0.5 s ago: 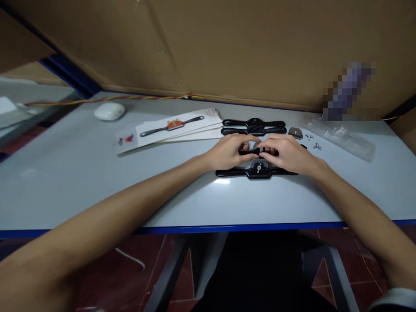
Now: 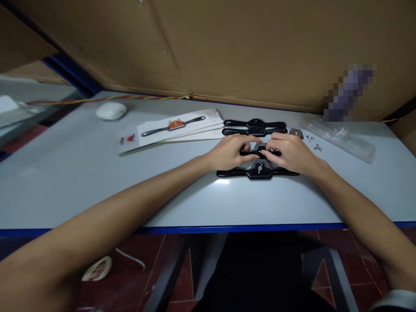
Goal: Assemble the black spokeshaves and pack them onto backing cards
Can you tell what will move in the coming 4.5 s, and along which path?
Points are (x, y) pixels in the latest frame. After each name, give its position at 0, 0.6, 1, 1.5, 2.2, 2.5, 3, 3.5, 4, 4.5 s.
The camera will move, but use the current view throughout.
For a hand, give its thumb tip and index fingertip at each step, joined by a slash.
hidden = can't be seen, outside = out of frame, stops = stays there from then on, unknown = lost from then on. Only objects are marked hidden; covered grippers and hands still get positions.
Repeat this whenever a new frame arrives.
right hand: (263, 150)/(268, 156) (263, 156)/(262, 162) (268, 151)/(257, 152) (269, 156)/(260, 161) (272, 151)/(262, 153) (273, 153)/(266, 158) (271, 154)/(257, 156) (271, 153)/(258, 154) (269, 154)/(256, 144) (268, 154)/(257, 146)

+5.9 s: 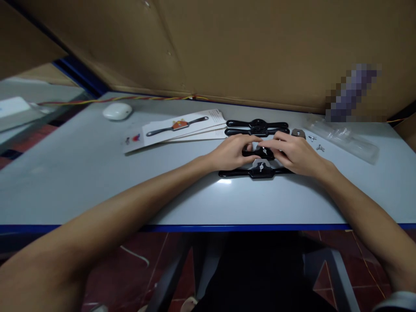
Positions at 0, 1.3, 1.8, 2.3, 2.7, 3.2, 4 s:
right hand: (273, 148)/(258, 147) (263, 149)/(267, 157) (270, 153)/(258, 151) (267, 151)/(258, 148) (264, 149)/(268, 151) (266, 147)/(268, 155) (266, 150)/(264, 149)

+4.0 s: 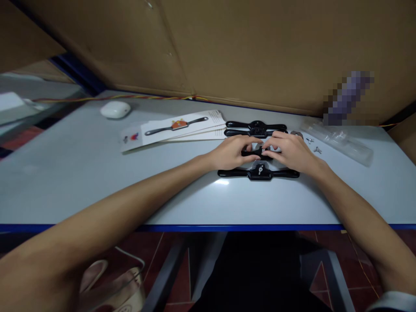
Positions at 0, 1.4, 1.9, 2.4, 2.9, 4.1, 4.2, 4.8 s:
black spokeshave: (257, 133) (257, 133) (257, 133) (257, 133) (257, 133) (257, 134) (258, 133) (259, 148)
silver wing screw: (263, 151) (261, 151) (263, 150) (262, 155) (260, 160) hidden hidden hidden
slotted steel blade: (297, 134) (297, 134) (297, 134) (297, 134) (297, 134) (295, 136) (294, 135) (288, 134)
left hand: (258, 157)/(262, 145) (259, 157)/(259, 146) (259, 157)/(259, 146) (256, 158)/(259, 149) (259, 153)/(259, 154) (242, 129)/(248, 141) (243, 128)/(247, 142) (248, 140)/(250, 145)
right hand: (265, 151)/(263, 150) (262, 150)/(265, 151) (262, 149)/(265, 153) (278, 149)/(287, 157) (278, 178)/(288, 178) (297, 141)/(295, 134) (297, 141)/(293, 133) (286, 137)/(288, 134)

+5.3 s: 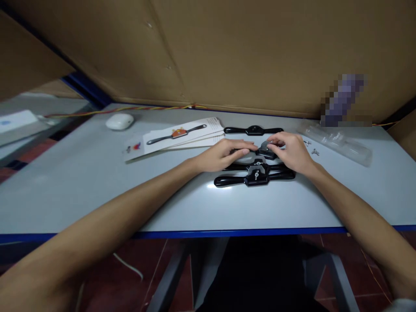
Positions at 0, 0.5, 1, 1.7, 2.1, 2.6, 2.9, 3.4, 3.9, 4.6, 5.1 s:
silver wing screw: (307, 142) (307, 142) (307, 142) (307, 142) (307, 142) (307, 142) (307, 142) (307, 142) (307, 142) (302, 128) (266, 146)
small black cap plate: (300, 155) (300, 155) (299, 152) (295, 150) (295, 150) (295, 144) (277, 140) (267, 148) stops
left hand: (250, 151)/(258, 151) (240, 135)/(223, 148) (261, 155)/(267, 142) (261, 155)/(266, 145) (256, 155)/(261, 144) (260, 154)/(262, 144) (263, 156)/(264, 143) (265, 155)/(266, 143) (263, 151)/(265, 143) stops
right hand: (267, 145)/(263, 145) (289, 138)/(284, 137) (301, 160)/(299, 156) (297, 158)/(293, 149) (295, 156)/(287, 150) (297, 146)/(299, 147) (277, 142)/(277, 144) (271, 142)/(268, 137) (309, 130)/(309, 128) (301, 134)/(296, 131) (269, 147)/(263, 149)

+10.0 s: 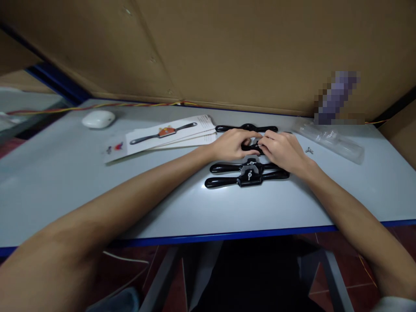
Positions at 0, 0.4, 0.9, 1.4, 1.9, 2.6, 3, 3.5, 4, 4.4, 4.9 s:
left hand: (260, 153)/(261, 140) (259, 154)/(258, 143) (257, 152)/(250, 148) (259, 154)/(252, 148) (258, 154)/(257, 145) (258, 153)/(260, 142) (259, 153)/(255, 145) (258, 153)/(259, 142) (258, 153)/(256, 144) (258, 153)/(260, 141) (258, 153)/(259, 142)
right hand: (264, 144)/(261, 146) (262, 145)/(262, 145) (260, 143)/(260, 148) (257, 145)/(253, 146) (262, 146)/(260, 149) (262, 149)/(263, 155) (262, 148)/(256, 143) (260, 147)/(262, 152) (263, 147)/(257, 148) (266, 152)/(260, 155) (270, 149)/(263, 149)

